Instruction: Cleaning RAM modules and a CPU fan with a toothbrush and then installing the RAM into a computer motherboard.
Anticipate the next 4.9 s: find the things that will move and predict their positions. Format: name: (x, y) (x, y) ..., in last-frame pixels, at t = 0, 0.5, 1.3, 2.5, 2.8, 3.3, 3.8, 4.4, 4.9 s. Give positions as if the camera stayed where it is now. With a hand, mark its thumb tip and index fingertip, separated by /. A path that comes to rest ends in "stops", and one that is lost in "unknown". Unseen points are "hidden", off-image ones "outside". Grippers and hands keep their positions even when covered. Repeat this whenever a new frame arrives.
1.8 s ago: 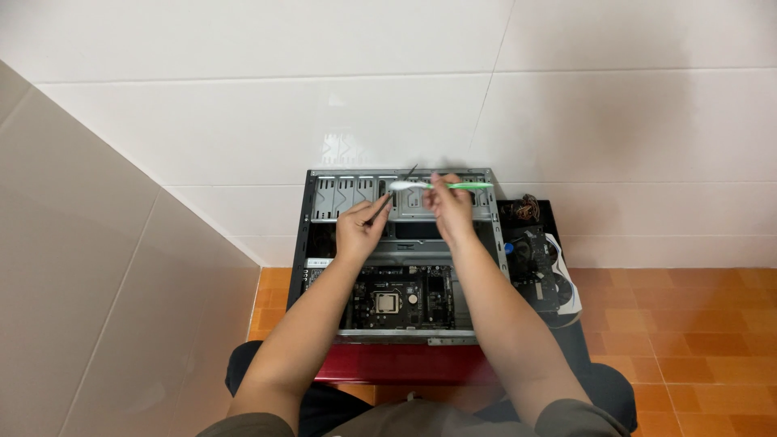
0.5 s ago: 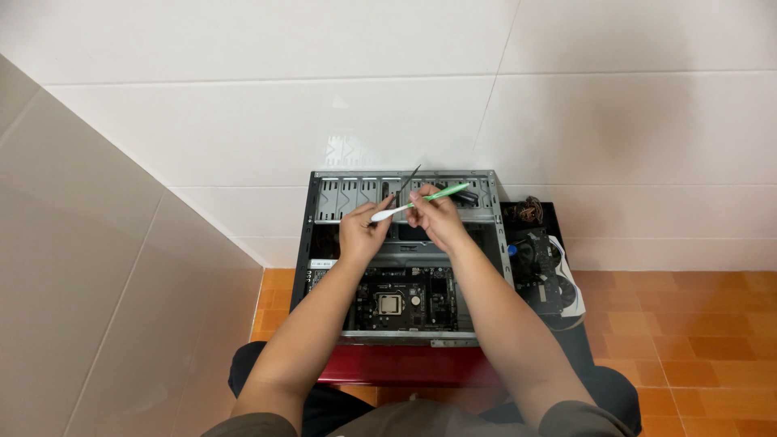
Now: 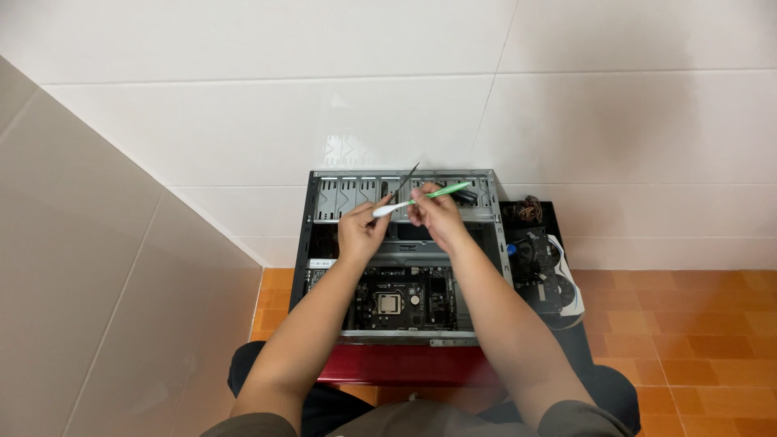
green and white toothbrush: (422, 198) (439, 189) (440, 190) (464, 184) (465, 185) (456, 185) (422, 198) (445, 186) (443, 187)
right hand: (413, 188)/(418, 196) (434, 177)/(437, 184) (435, 177)/(437, 186) (465, 169)/(463, 177) (463, 170)/(463, 178) (462, 170)/(456, 180) (424, 185)/(419, 193) (449, 172)/(444, 179) (446, 172)/(442, 180)

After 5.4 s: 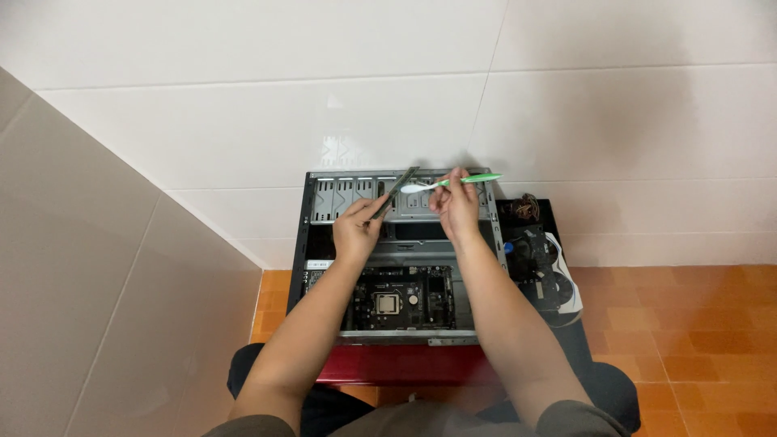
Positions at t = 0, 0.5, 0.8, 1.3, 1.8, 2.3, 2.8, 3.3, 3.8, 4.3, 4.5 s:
green and white toothbrush: (450, 183) (431, 194) (445, 188) (443, 188) (439, 189) (441, 187) (447, 183) (455, 181) (466, 182) (468, 184) (448, 187)
left hand: (385, 207)/(385, 195) (383, 215)/(388, 199) (388, 210)/(389, 198) (390, 210)/(392, 199) (390, 210)/(391, 200) (391, 210)/(391, 201) (382, 206)/(386, 200) (371, 203)/(380, 197) stops
right hand: (457, 169)/(449, 177) (434, 179)/(429, 187) (448, 173)/(443, 181) (445, 173)/(442, 180) (439, 173)/(435, 182) (441, 171)/(437, 180) (451, 169)/(446, 178) (460, 169)/(455, 176) (474, 168)/(465, 174) (478, 169)/(468, 176) (456, 173)/(450, 180)

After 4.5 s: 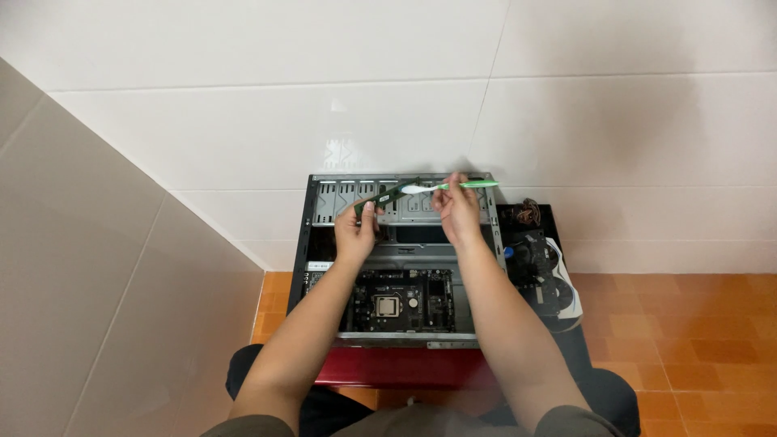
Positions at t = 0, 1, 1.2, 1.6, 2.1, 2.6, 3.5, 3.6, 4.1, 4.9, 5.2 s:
green and white toothbrush: (450, 187) (464, 184) (479, 187) (478, 189) (453, 193) (451, 188) (446, 185) (445, 185) (442, 191) (423, 205) (441, 191)
green RAM module: (386, 197) (381, 195) (381, 196) (382, 196) (378, 182) (376, 182) (386, 187) (386, 187) (386, 188) (387, 189) (393, 192)
left hand: (368, 203)/(380, 208) (362, 201)/(374, 208) (362, 201)/(371, 196) (363, 201)/(367, 193) (365, 199)/(365, 195) (374, 202)/(370, 187) (382, 204)/(378, 193) stops
right hand: (458, 173)/(452, 180) (466, 170)/(459, 177) (486, 172)/(475, 180) (483, 173)/(473, 184) (447, 179)/(448, 177) (449, 175)/(450, 175) (445, 174)/(441, 180) (449, 174)/(443, 180) (443, 180)/(440, 186) (415, 200)/(418, 200) (446, 180)/(441, 184)

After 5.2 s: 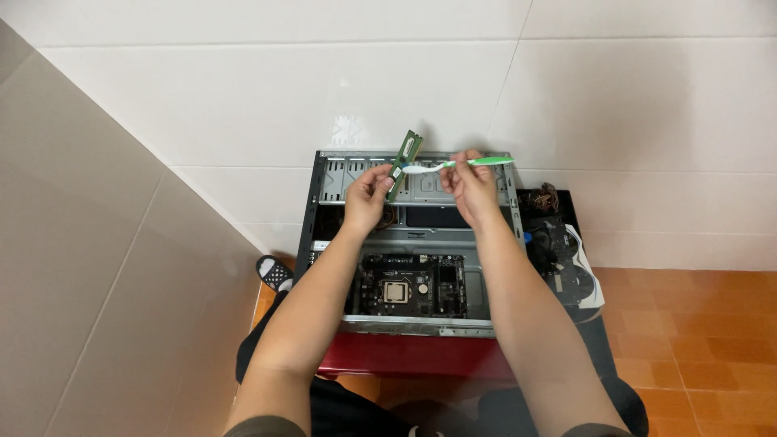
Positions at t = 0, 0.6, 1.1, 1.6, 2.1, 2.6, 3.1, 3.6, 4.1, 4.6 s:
green and white toothbrush: (456, 164) (475, 151) (480, 149) (478, 151) (472, 152) (461, 158) (463, 154) (463, 165) (441, 227) (444, 226)
green RAM module: (403, 165) (407, 161) (407, 158) (407, 163) (407, 161) (411, 162) (413, 163) (393, 141) (392, 151) (391, 170)
left hand: (392, 180)/(392, 168) (394, 177)/(395, 167) (400, 178)/(394, 167) (393, 174)/(400, 169) (402, 178)/(403, 173) (401, 179)/(400, 167) (405, 174)/(407, 166) (371, 155)/(384, 155) (401, 178)/(403, 161) (408, 177)/(416, 186)
right hand: (462, 152)/(457, 156) (482, 139)/(476, 147) (486, 138)/(483, 147) (482, 138)/(482, 146) (474, 136)/(476, 146) (461, 145)/(463, 152) (464, 140)/(467, 148) (458, 149)/(456, 166) (428, 246)/(440, 240) (430, 251)/(443, 239)

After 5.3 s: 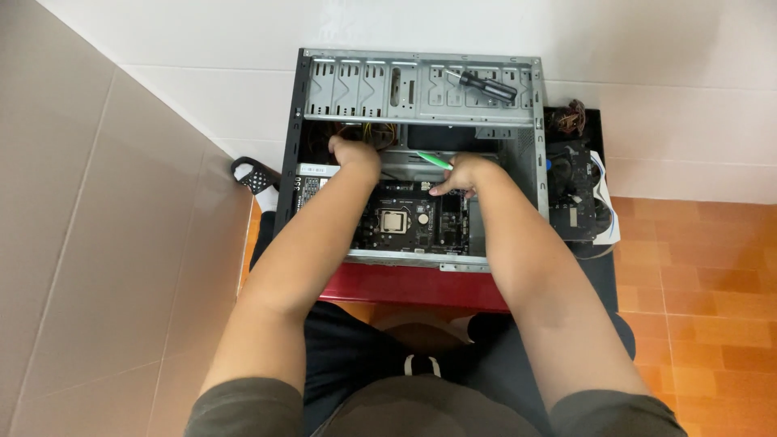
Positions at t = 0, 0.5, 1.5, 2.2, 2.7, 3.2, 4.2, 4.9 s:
left hand: (362, 157)/(360, 159) (355, 155)/(352, 158) (401, 189)/(399, 184) (400, 187)/(395, 179) (400, 191)/(392, 179) (397, 191)/(389, 177) (392, 190)/(391, 180) (392, 192)/(395, 186)
right hand: (432, 196)/(449, 182) (432, 197)/(449, 183) (437, 173)/(459, 170) (437, 173)/(450, 182) (433, 175)/(447, 182) (434, 175)/(445, 183) (433, 175)/(441, 184) (434, 177)/(440, 191)

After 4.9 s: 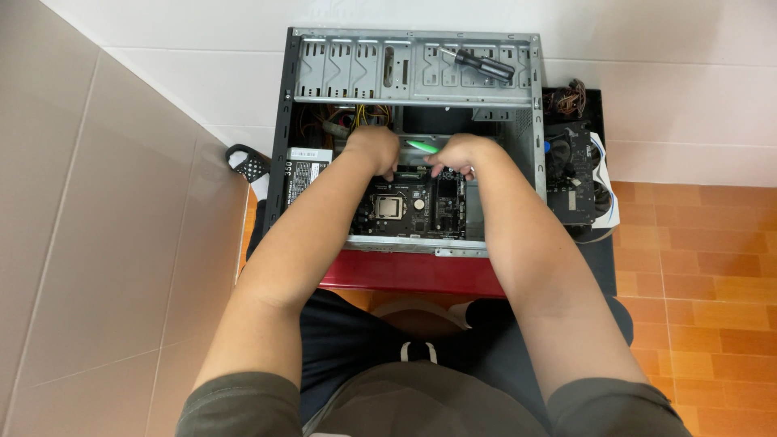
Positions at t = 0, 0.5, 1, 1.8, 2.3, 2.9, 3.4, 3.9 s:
green and white toothbrush: (441, 153) (436, 158) (428, 152) (421, 157) (420, 164) (483, 53) (571, 130) (554, 132)
left hand: (386, 175)/(389, 169) (398, 176)/(395, 166) (390, 169)/(381, 159) (345, 144)/(338, 142) (348, 144)/(345, 143) (362, 150)/(358, 144) (390, 170)/(368, 152) (398, 167)/(389, 145)
right hand: (429, 159)/(435, 175) (424, 164)/(428, 181) (416, 160)/(421, 177) (408, 166)/(420, 180) (407, 174)/(422, 187) (491, 17)/(474, 55) (550, 157)/(570, 129) (534, 182)/(555, 141)

